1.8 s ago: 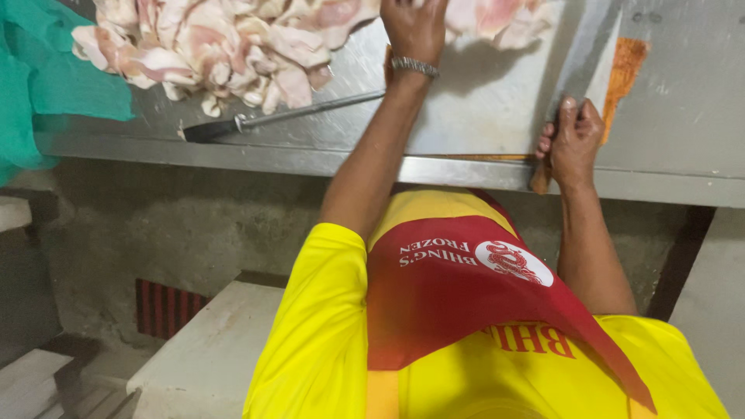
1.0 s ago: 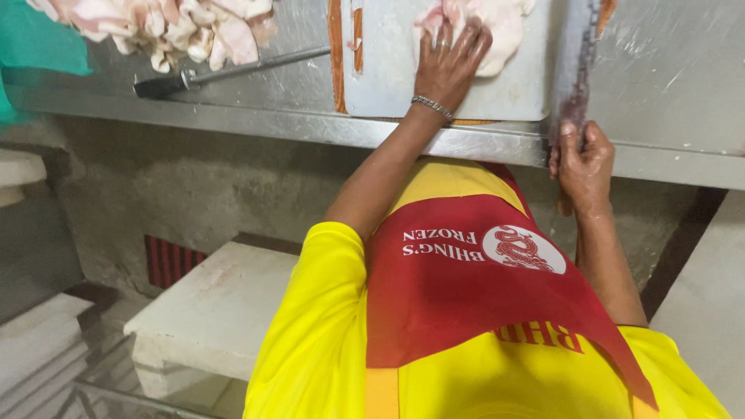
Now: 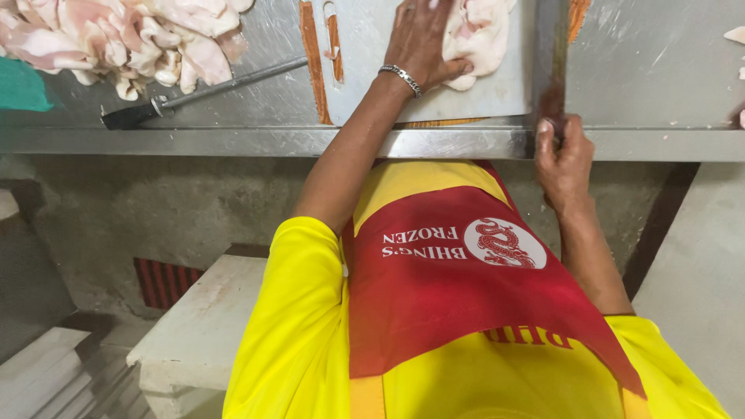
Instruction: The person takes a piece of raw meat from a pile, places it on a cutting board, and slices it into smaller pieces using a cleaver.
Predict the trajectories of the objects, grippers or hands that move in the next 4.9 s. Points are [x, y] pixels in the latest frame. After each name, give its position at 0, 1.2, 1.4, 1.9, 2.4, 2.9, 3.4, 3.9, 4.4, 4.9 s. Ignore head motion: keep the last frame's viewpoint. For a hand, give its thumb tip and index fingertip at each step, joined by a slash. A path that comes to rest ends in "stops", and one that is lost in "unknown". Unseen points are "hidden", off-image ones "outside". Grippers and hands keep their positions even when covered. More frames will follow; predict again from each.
long cleaver knife with wooden handle: [551, 64] [490, 39] [565, 15] [476, 58] [458, 34] [443, 7] [435, 31] [457, 56] [434, 43] [424, 14]
pale raw meat piece: [477, 37] [468, 20] [461, 23] [461, 17] [462, 17] [457, 9] [433, 18] [441, 15] [442, 10] [451, 6]
left hand: [464, 71]/outside [457, 61]/outside [449, 60]/outside [442, 51]/outside [440, 50]/outside [439, 47]/outside [426, 55]/[372, 14] [415, 52]/[380, 10] [415, 52]/[382, 13] [417, 43]/[383, 10]
right hand: [547, 118]/[550, 131] [509, 95]/[523, 87] [523, 76]/[534, 67] [518, 135]/[529, 112] [473, 80]/[484, 54] [470, 58]/[478, 27] [472, 85]/[478, 61] [505, 128]/[519, 116] [464, 100]/[477, 85] [439, 33]/[446, 9]

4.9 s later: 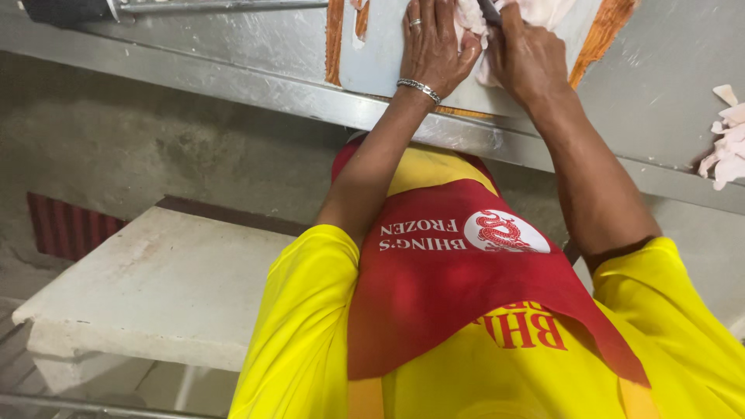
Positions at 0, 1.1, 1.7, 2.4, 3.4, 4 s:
long cleaver knife with wooden handle: [488, 10] [472, 40] [499, 25] [469, 56] outside outside
pale raw meat piece: [524, 12] [511, 13] [482, 22] [497, 21] hidden hidden
left hand: [470, 39]/outside [458, 42]/[444, 5] [432, 43]/[411, 7] [442, 50]/[432, 19] [312, 111]/[311, 104] [148, 4]/outside
right hand: [496, 35]/[512, 12] [491, 113]/[508, 84] [496, 58]/[502, 50] [497, 116]/[512, 95] outside [428, 56]/[436, 59]

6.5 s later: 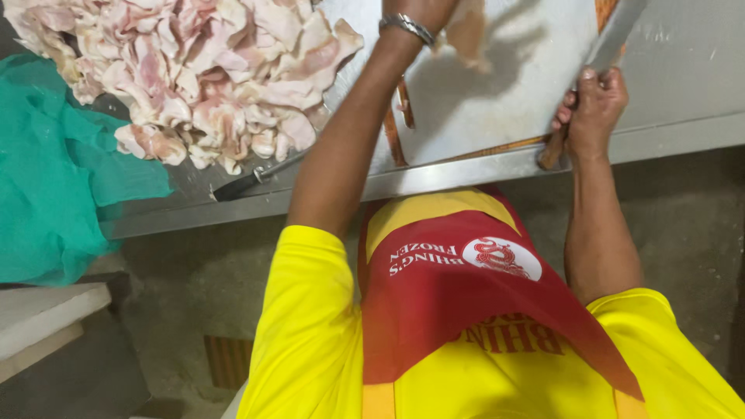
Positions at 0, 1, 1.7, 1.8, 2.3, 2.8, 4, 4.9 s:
long cleaver knife with wooden handle: [615, 35] [523, 81] [523, 110] [519, 102] [477, 90] [462, 52] [438, 61] [460, 115]
pale pink raw meat slab: hidden [466, 79] [459, 77] [462, 79] [463, 72] [456, 61] [465, 64] [449, 75]
right hand: [585, 66]/[591, 84] [539, 141]/[549, 135] [560, 177]/[575, 170] [550, 164]/[564, 160] [503, 152]/[517, 133] [483, 104]/[492, 79] [464, 102]/[469, 88] [498, 172]/[503, 158]

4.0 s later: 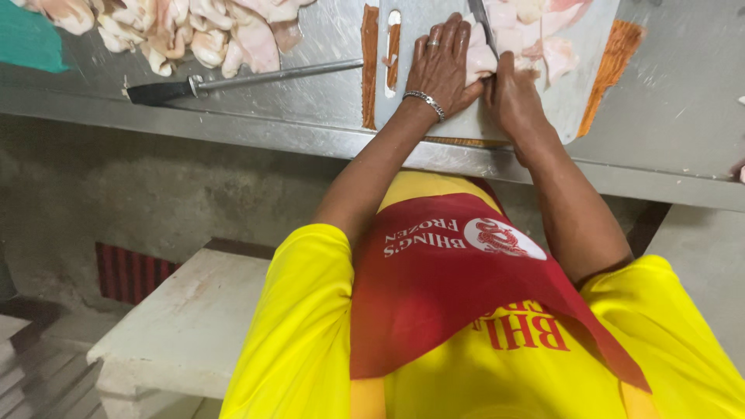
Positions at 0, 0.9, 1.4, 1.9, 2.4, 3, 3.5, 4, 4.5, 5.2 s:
long cleaver knife with wooden handle: [483, 23] [488, 94] [476, 54] [456, 73] [470, 97] [455, 73] [456, 71] [493, 69] [471, 63] outside
pale pink raw meat slab: [518, 37] [496, 44] [498, 54] [490, 60] [490, 56] [500, 66] [509, 68] [510, 63] [502, 21] outside
left hand: [474, 85]/[462, 21] [457, 81]/[443, 35] [458, 75]/[443, 31] [449, 94]/[420, 49] [449, 87]/[436, 49] [450, 90]/[439, 53] [453, 89]/[440, 54] [430, 88]/[423, 68] [354, 111]/[347, 108] [313, 103]/[308, 102]
right hand: [494, 81]/[504, 67] [508, 167]/[516, 153] [484, 92]/[492, 86] [478, 132]/[491, 114] [501, 175]/[513, 152] [471, 126]/[481, 100] [468, 116]/[479, 99] [501, 105]/[512, 100] [523, 86]/[538, 81] outside

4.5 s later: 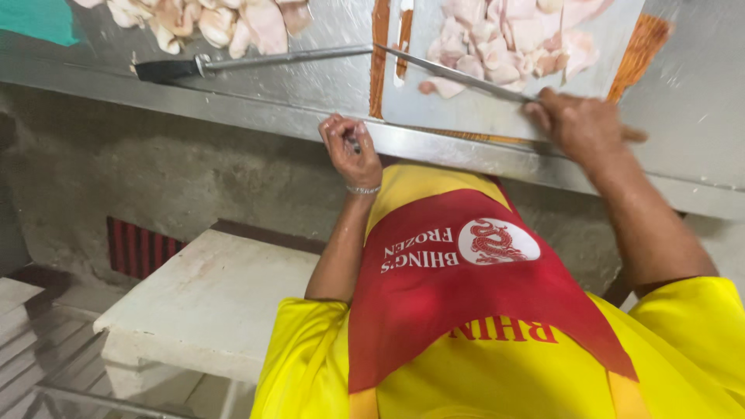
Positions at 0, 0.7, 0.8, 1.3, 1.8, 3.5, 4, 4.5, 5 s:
long cleaver knife with wooden handle: [477, 83] outside outside outside hidden [539, 31] [626, 135] [607, 134] [510, 48]
pale pink raw meat slab: [510, 42] outside outside hidden hidden hidden hidden hidden hidden
pinkish raw meat piece: hidden hidden hidden hidden hidden outside [439, 66] [468, 57] [493, 53]
left hand: [358, 126]/[350, 123] [318, 116]/[312, 114] [320, 112]/[316, 109] [328, 99]/[324, 95] [307, 95]/[297, 89] outside [416, 81]/[417, 27] [465, 98]/[445, 19] [472, 94]/[456, 29]
right hand: [529, 108]/[544, 103] outside outside outside unknown

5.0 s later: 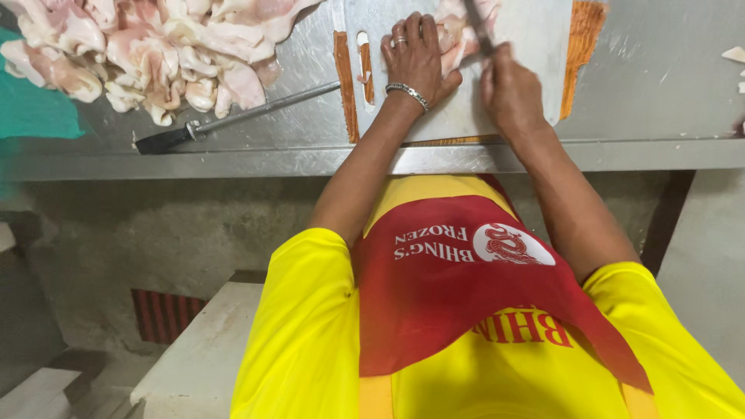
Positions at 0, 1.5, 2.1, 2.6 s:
long cleaver knife with wooden handle: [477, 23] [448, 47] [452, 54] [452, 58]
pinkish raw meat piece: [463, 33] [455, 35] [449, 32] [448, 32]
left hand: [451, 77]/[423, 17] [442, 78]/[409, 22] [431, 72]/[407, 18] [431, 64]/[426, 26]
right hand: [493, 65]/[502, 54] [469, 103]/[483, 80] [457, 80]/[469, 61] [465, 104]/[480, 89]

